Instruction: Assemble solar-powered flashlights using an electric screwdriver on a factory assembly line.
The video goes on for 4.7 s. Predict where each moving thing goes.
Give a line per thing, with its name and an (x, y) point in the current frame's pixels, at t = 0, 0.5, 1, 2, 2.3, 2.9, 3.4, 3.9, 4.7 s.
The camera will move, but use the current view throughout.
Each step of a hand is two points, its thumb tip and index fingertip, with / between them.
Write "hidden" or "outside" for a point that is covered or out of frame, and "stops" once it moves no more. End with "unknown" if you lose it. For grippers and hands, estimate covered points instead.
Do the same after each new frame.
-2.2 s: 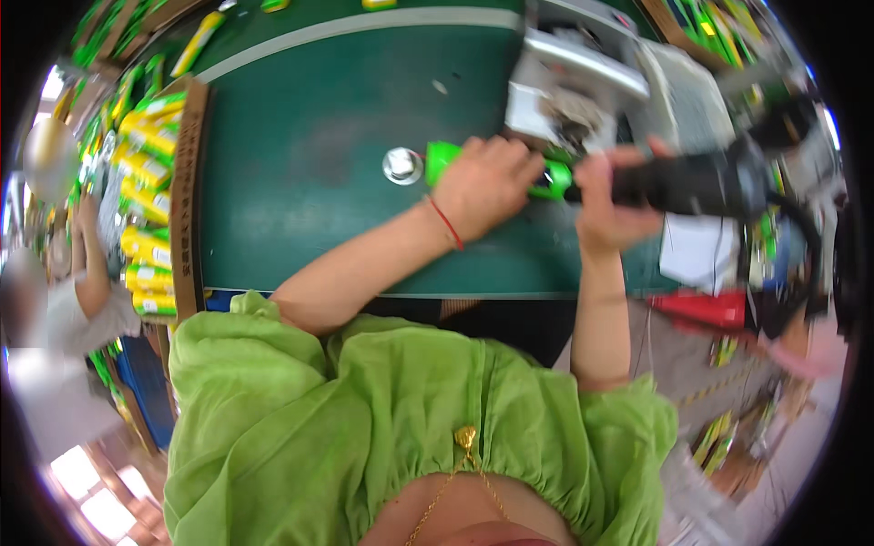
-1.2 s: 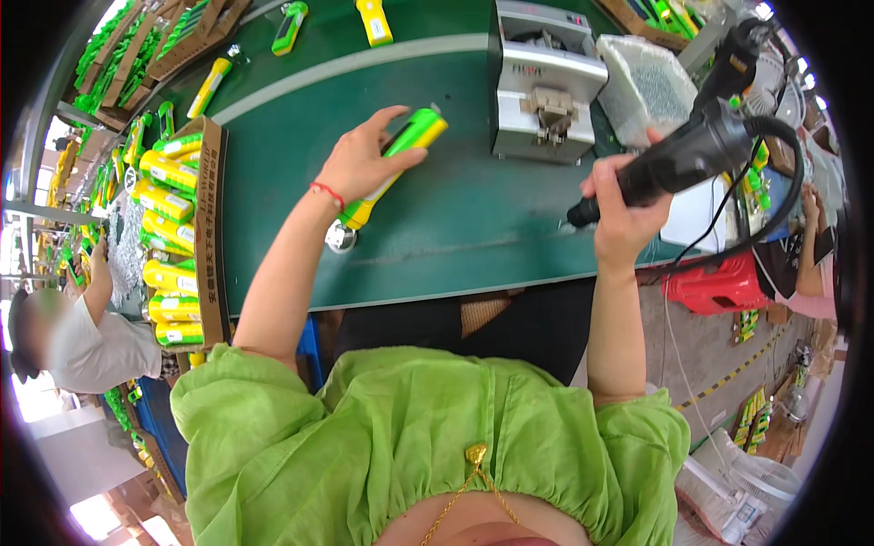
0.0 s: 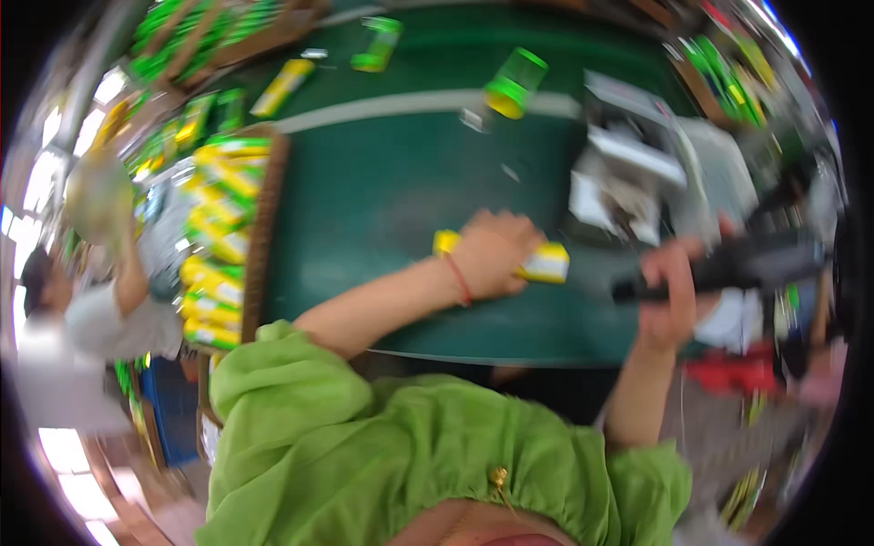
black electric screwdriver: (724, 266) (740, 287) (715, 266) (733, 315) (729, 310) (708, 245) (720, 271) (715, 281) (711, 245)
green and yellow solar flashlight: (501, 255) (556, 301) (535, 273) (570, 307) (571, 303) (555, 285) (554, 282) (561, 286) (547, 279)
left hand: (515, 287)/(538, 241) (579, 317)/(596, 285) (525, 268)/(532, 234) (577, 325)/(575, 314) (576, 329)/(575, 314) (570, 314)/(565, 279) (582, 307)/(579, 290) (582, 306)/(576, 300) (581, 312)/(576, 284)
right hand: (677, 254)/(721, 212) (709, 264)/(745, 225) (656, 262)/(701, 238) (692, 297)/(739, 242) (677, 292)/(733, 243) (639, 232)/(689, 201) (658, 250)/(709, 209) (639, 256)/(675, 247) (640, 233)/(691, 201)

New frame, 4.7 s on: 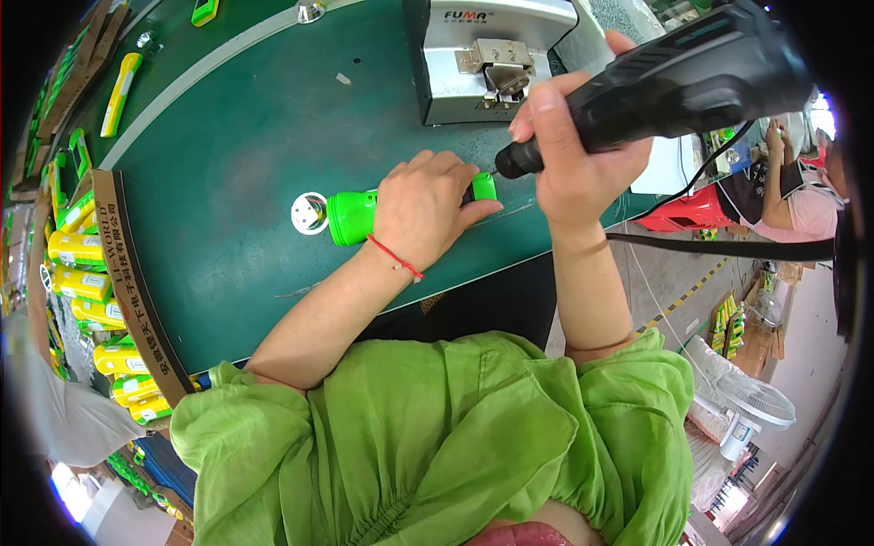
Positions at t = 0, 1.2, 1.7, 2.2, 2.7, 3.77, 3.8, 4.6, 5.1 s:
black electric screwdriver: (655, 93) (633, 149) (676, 11) (675, 114) (645, 130) (723, 119) (724, 118) (676, 8) (688, 10)
green and yellow solar flashlight: (412, 205) (413, 203) (396, 183) (399, 179) (402, 175) (471, 169) (468, 172) (475, 170) (474, 168)
left hand: (490, 208)/(471, 177) (492, 219)/(473, 181) (443, 195)/(426, 149) unknown
right hand: (540, 91)/(606, 37) (516, 126)/(570, 79) outside (569, 87)/(633, 36) (508, 116)/(578, 71) (622, 94)/(679, 53) (627, 93)/(683, 51) outside outside

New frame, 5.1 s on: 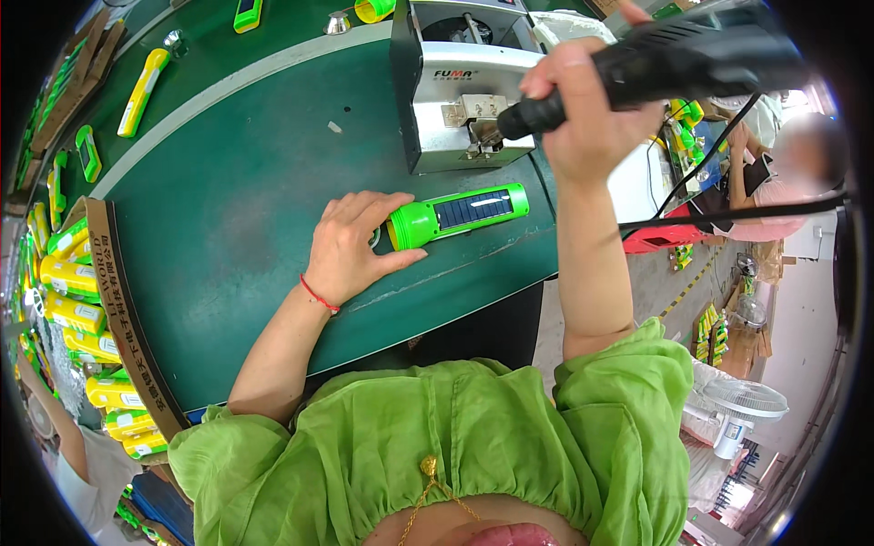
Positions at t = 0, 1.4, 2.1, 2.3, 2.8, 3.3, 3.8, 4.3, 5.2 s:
black electric screwdriver: (655, 66) (564, 101) (665, 105) (634, 74) (611, 148) (572, 239) (550, 215) (564, 139) (643, 172)
green and yellow solar flashlight: (457, 214) (451, 217) (440, 199) (440, 198) (431, 196) (429, 201) (427, 205) (423, 201) (360, 232)
left hand: (415, 254)/(407, 200) (419, 256)/(412, 202) (398, 235)/(394, 188) (397, 232)/(391, 184) (401, 230)/(396, 180) (404, 232)/(397, 182) (407, 238)/(395, 190) (414, 233)/(406, 190) (334, 259)/(328, 216)
right hand: (563, 52)/(615, 5) (434, 144)/(483, 77) (599, 68)/(664, 40) (563, 54)/(622, 17) (506, 133)/(570, 54) (432, 200)/(499, 136) (421, 199)/(479, 140) (438, 155)/(499, 98) (549, 180)/(604, 121)

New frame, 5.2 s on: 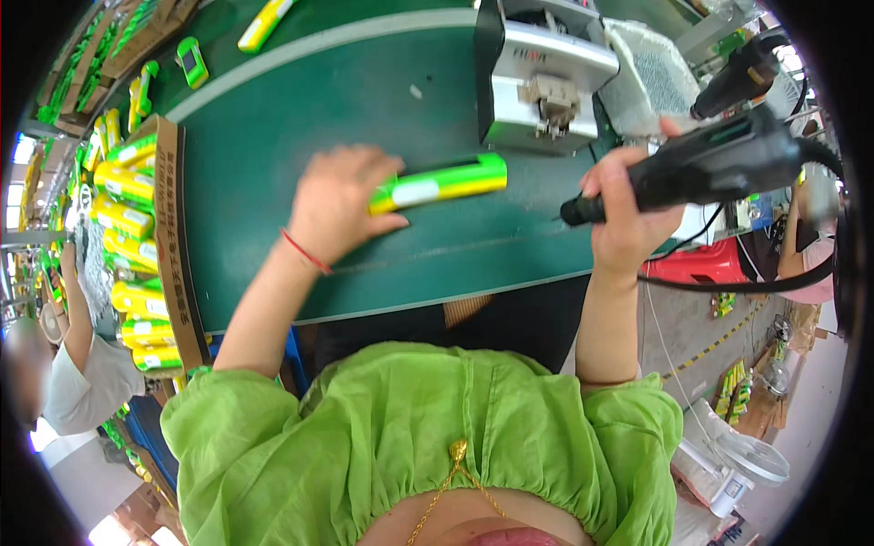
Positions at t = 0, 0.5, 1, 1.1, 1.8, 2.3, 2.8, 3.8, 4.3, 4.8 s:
black electric screwdriver: (690, 167) (654, 169) (659, 184) (666, 185) (698, 72) (636, 70) (653, 90) (689, 138) (662, 130) (695, 153)
green and yellow solar flashlight: (426, 186) outside outside outside hidden hidden hidden hidden hidden hidden
green and yellow solar flashlight: hidden outside outside (337, 31) (397, 184) (465, 190) stops
left hand: (395, 213)/(397, 171) outside (364, 19)/outside (350, 72)/(354, 46) (431, 218)/(448, 175) (514, 220)/(508, 177) (515, 220)/(509, 180) (531, 209)/(525, 167) (526, 208)/(520, 172) (533, 194)/(525, 189)
right hand: (604, 160)/(659, 118) (578, 159)/(634, 126) (575, 166)/(609, 148) (581, 168)/(621, 142) (616, 52)/(651, 49) (584, 60)/(599, 43) (574, 91)/(612, 57) (610, 119)/(658, 90) (592, 119)/(640, 94) (629, 127)/(675, 91)

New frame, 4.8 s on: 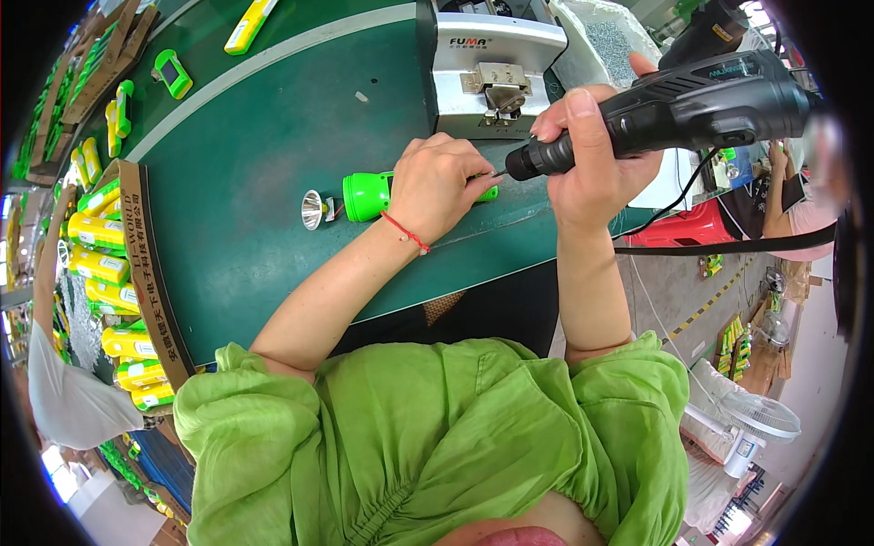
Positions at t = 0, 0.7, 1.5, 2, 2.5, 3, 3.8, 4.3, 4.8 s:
black electric screwdriver: (658, 117) (659, 122) (615, 87) (600, 88) (663, 69) (636, 76) (619, 123) (620, 104) (646, 40)
green and yellow solar flashlight: (419, 191) (419, 192) (420, 192) (423, 195) (411, 186) (410, 185) (415, 181) (412, 188) (491, 172)
left hand: (493, 180)/(483, 177) (490, 181)/(484, 179) (485, 196)/(467, 168) (485, 206)/(471, 171) (474, 197)/(452, 163) (456, 198)/(452, 153) (385, 225)/(388, 156) (363, 228)/(366, 179) (455, 206)/(445, 152)
right hand: (580, 98)/(630, 53) (574, 102)/(630, 48) (524, 91)/(571, 48) (509, 105)/(559, 63) (601, 35)/(653, 4) (550, 68)/(588, 30) (506, 125)/(560, 78) (537, 122)/(582, 63) (547, 22)/(563, 32)

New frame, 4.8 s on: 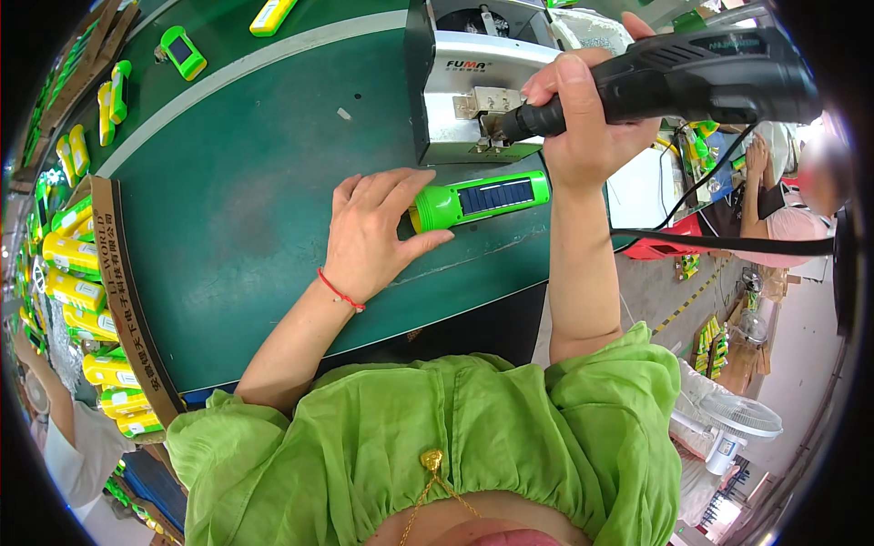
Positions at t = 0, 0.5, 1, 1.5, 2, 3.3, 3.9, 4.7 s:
black electric screwdriver: (662, 85) (611, 110) (586, 117) (580, 108) (565, 125) (622, 78) (594, 63) (603, 199)
green and yellow solar flashlight: (479, 199) (470, 203) (485, 200) (490, 202) (480, 202) (469, 193) (469, 193) (462, 191)
left hand: (441, 234)/(432, 178) (440, 236)/(433, 187) (456, 240)/(443, 189) (470, 234)/(455, 184) (467, 236)/(457, 185) (429, 224)/(422, 177) stops
right hand: (560, 55)/(575, 66) (522, 96)/(539, 101) (504, 116)/(560, 62) (516, 102)/(551, 63) (512, 114)/(546, 74) (560, 45)/(617, 3) (551, 28)/outside (524, 166)/(610, 109)

